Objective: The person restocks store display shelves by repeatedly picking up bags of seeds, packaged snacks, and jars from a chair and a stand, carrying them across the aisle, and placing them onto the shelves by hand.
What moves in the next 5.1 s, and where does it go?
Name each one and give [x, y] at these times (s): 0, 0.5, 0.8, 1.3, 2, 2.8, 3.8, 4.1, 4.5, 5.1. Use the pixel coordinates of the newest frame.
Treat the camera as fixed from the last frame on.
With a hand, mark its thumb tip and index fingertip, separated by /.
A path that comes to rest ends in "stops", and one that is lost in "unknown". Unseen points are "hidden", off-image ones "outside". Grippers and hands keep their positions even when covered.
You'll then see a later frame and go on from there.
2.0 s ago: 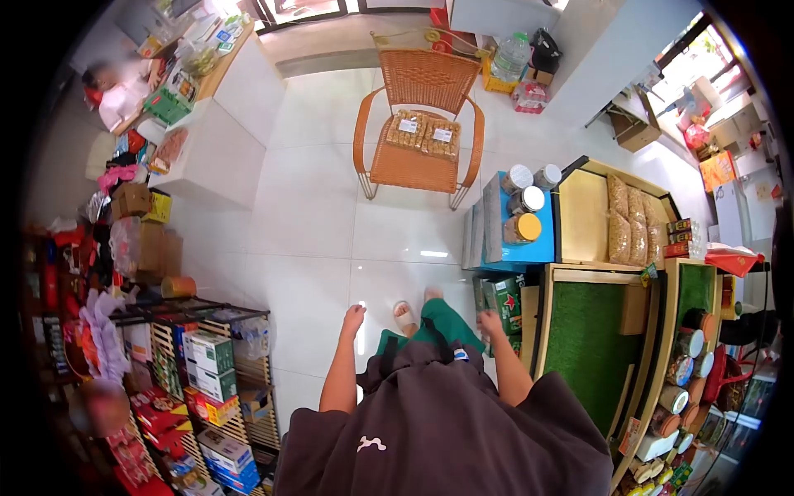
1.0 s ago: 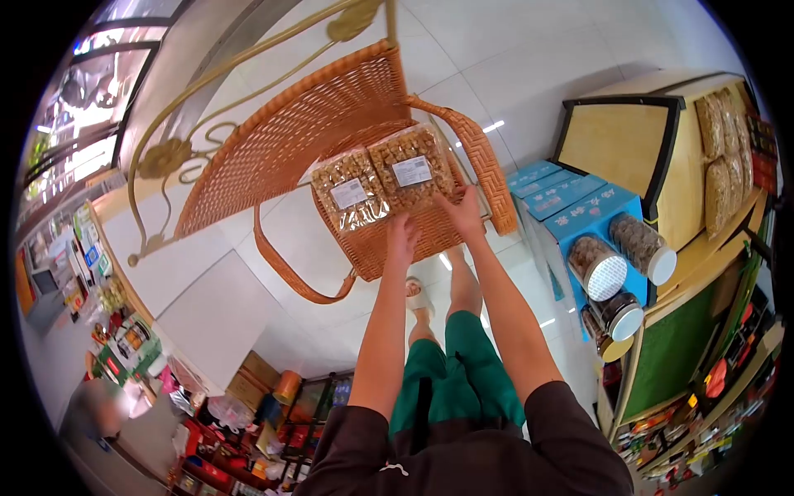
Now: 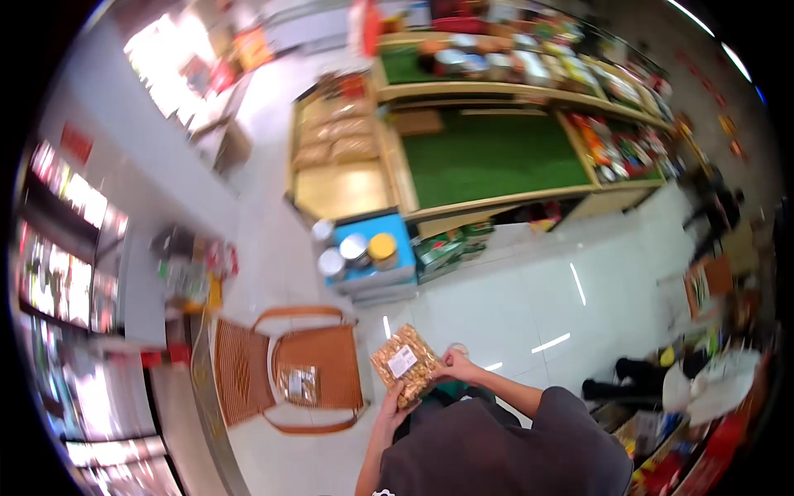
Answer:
clear pack of nut brittle with white label: [406, 363] [572, 287] [616, 263] [642, 205] [653, 155] [625, 87] [617, 87] stops
left hand: [401, 383]/[409, 379] [559, 303]/[550, 293] [609, 273]/[599, 264] [640, 210]/[630, 205] [655, 159]/[646, 155] [628, 90]/[616, 86] [622, 89]/[610, 86] [622, 87]/[611, 83] [644, 117]/[640, 109] [631, 212]/[626, 215]
right hand: [431, 375]/[442, 363] [586, 315]/[582, 307] [625, 287]/[621, 284] [651, 223]/[647, 222] [664, 168]/[659, 166] [637, 94]/[633, 94] [630, 94]/[628, 95] [638, 99]/[637, 97] [645, 118]/[642, 115] [638, 191]/[633, 191]

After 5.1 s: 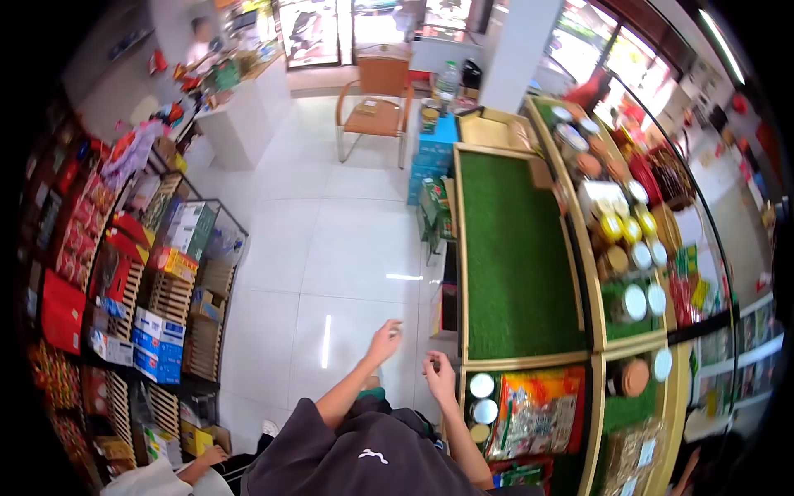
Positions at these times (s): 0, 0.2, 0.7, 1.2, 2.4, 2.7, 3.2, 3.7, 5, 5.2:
clear pack of nut brittle with white label: [368, 108] [368, 108] [368, 108] [368, 108] [368, 108] [368, 108] [369, 107] [365, 107] [322, 203] [332, 222]
left hand: [400, 335]/[399, 324] [316, 350]/[313, 353] [302, 329]/[304, 332] [313, 229]/[311, 231] [341, 122]/[339, 125] [354, 113]/[350, 116] [362, 106]/[359, 112] [353, 104]/[354, 111] [323, 189]/[334, 197] [334, 206]/[345, 215]
right hand: [428, 359]/[432, 352] [407, 324]/[410, 320] [425, 295]/[431, 299] [406, 218]/[408, 223] [377, 131]/[377, 136] [370, 114]/[376, 118] [371, 112]/[374, 118] [361, 103]/[364, 114] [297, 193]/[299, 215] [308, 211]/[309, 233]

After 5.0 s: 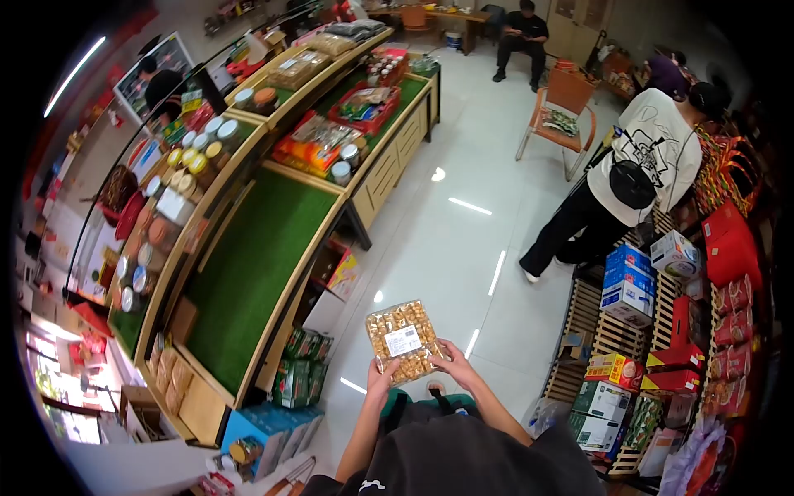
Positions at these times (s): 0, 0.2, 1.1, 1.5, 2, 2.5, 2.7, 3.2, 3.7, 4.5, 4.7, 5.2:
clear pack of nut brittle with white label: [403, 341] [397, 307] [356, 199] [371, 145] [390, 93] [355, 67] [342, 63] [315, 48] [307, 52] stops
left hand: [397, 361]/[388, 356] [388, 325]/[381, 323] [350, 207]/[349, 213] [367, 150]/[360, 161] [385, 94]/[379, 100] [353, 69]/[343, 76] [341, 62]/[331, 70] [320, 49]/[305, 55] [326, 50]/[316, 46] [329, 55]/[318, 48] [335, 57]/[324, 52] [450, 210]/[456, 220]
right hand: [430, 357]/[436, 340] [421, 324]/[428, 310] [377, 202]/[382, 201] [392, 144]/[393, 146] [409, 96]/[410, 100] [372, 64]/[372, 68] [359, 58]/[358, 61] [331, 39]/[332, 44] [321, 40]/[319, 45] [324, 46]/[320, 41] [326, 49]/[322, 43] [399, 162]/[391, 170]

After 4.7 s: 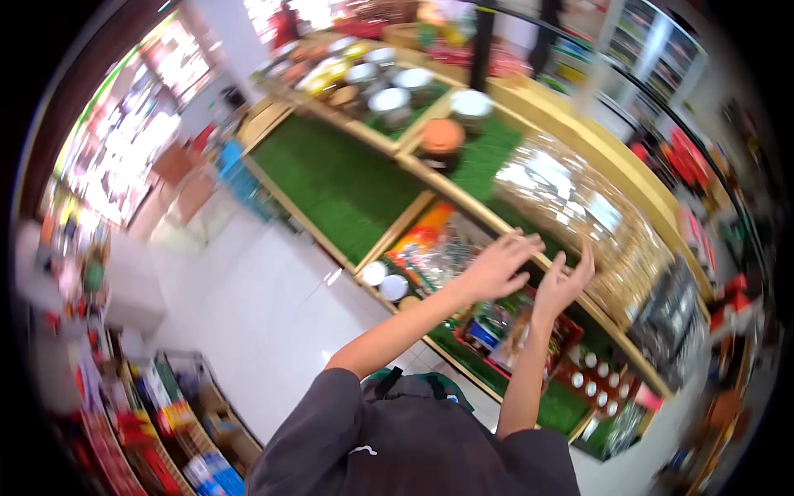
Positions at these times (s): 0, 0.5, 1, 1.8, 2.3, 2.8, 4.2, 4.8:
clear jar with yellow lid: hidden [213, 160] [213, 160] [213, 160] [213, 160] [213, 160] [202, 177] [180, 222]
left hand: [522, 274]/[538, 244] [269, 371]/[266, 372] [270, 385]/[275, 387] [202, 295]/[207, 300] [182, 254]/[186, 259] [190, 173]/[196, 176] [204, 170]/[208, 174] [182, 215]/[195, 219]
right hand: [560, 253]/[584, 241] [274, 332]/[273, 320] [333, 304]/[344, 303] [263, 232]/[272, 239] [237, 216]/[250, 213] [234, 201]/[240, 212] [199, 174]/[208, 179] [175, 221]/[185, 232]

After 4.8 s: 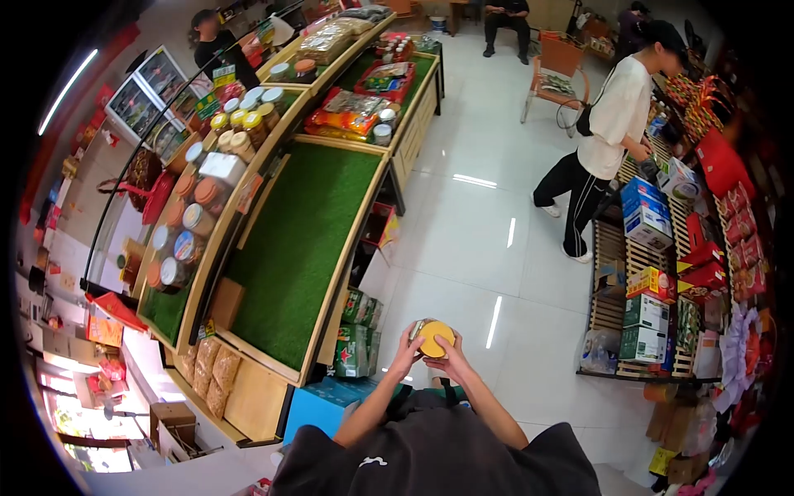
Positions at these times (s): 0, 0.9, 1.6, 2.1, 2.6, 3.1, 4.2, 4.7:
clear jar with yellow lid: [434, 340] [403, 214] [429, 116] [444, 81] [422, 58] [389, 57] [353, 50] [298, 41]
left hand: [421, 338]/[415, 326] [387, 213]/[391, 216] [421, 113]/[413, 118] [438, 75]/[433, 74] [415, 56]/[409, 59] [390, 56]/[378, 66] [357, 54]/[342, 60] [296, 38]/[285, 47]
right hand: [439, 337]/[445, 332] [407, 212]/[419, 215] [435, 112]/[438, 122] [452, 79]/[450, 88] [429, 51]/[426, 62] [396, 51]/[390, 62] [353, 43]/[348, 56] [300, 33]/[299, 42]

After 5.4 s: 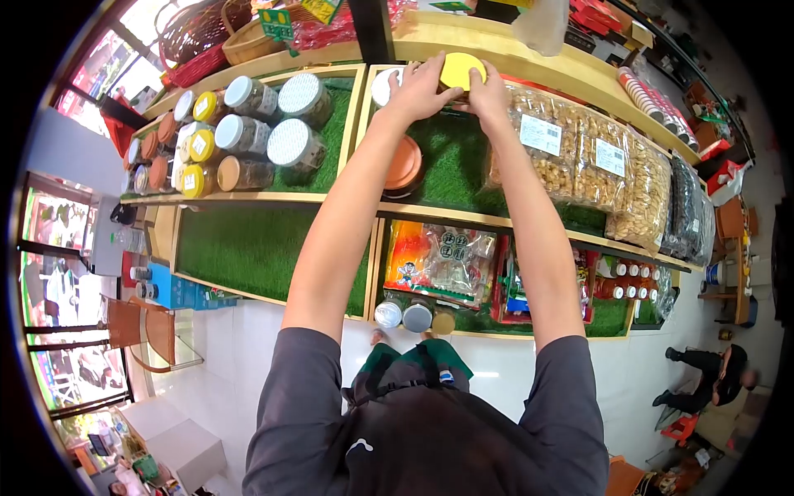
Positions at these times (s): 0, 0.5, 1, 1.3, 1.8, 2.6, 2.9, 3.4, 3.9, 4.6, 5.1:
clear jar with yellow lid: [462, 76] hidden hidden hidden hidden hidden hidden hidden hidden [449, 87] [449, 87]
dark jar with silver lid: hidden [145, 290] [145, 290] [145, 290] [145, 290] [145, 293] [153, 309] [192, 368] [208, 409] [255, 404] [379, 314]
left hand: [461, 92]/[438, 52] [235, 346]/[227, 340] [297, 454]/[305, 453] [233, 398]/[238, 398] [150, 329]/[155, 327] [140, 293]/[141, 290] [149, 307]/[149, 301] [185, 362]/[195, 353] [204, 407]/[216, 405] [240, 395]/[258, 383] [343, 325]/[360, 273]
right hand: [470, 70]/[479, 64] [210, 310]/[202, 293] [269, 330]/[277, 327] [281, 320]/[290, 317] [153, 303]/[158, 303] [140, 289]/[150, 285] [151, 305]/[156, 303] [187, 370]/[196, 366] [202, 415]/[219, 416] [244, 414]/[276, 410] [381, 319]/[420, 301]

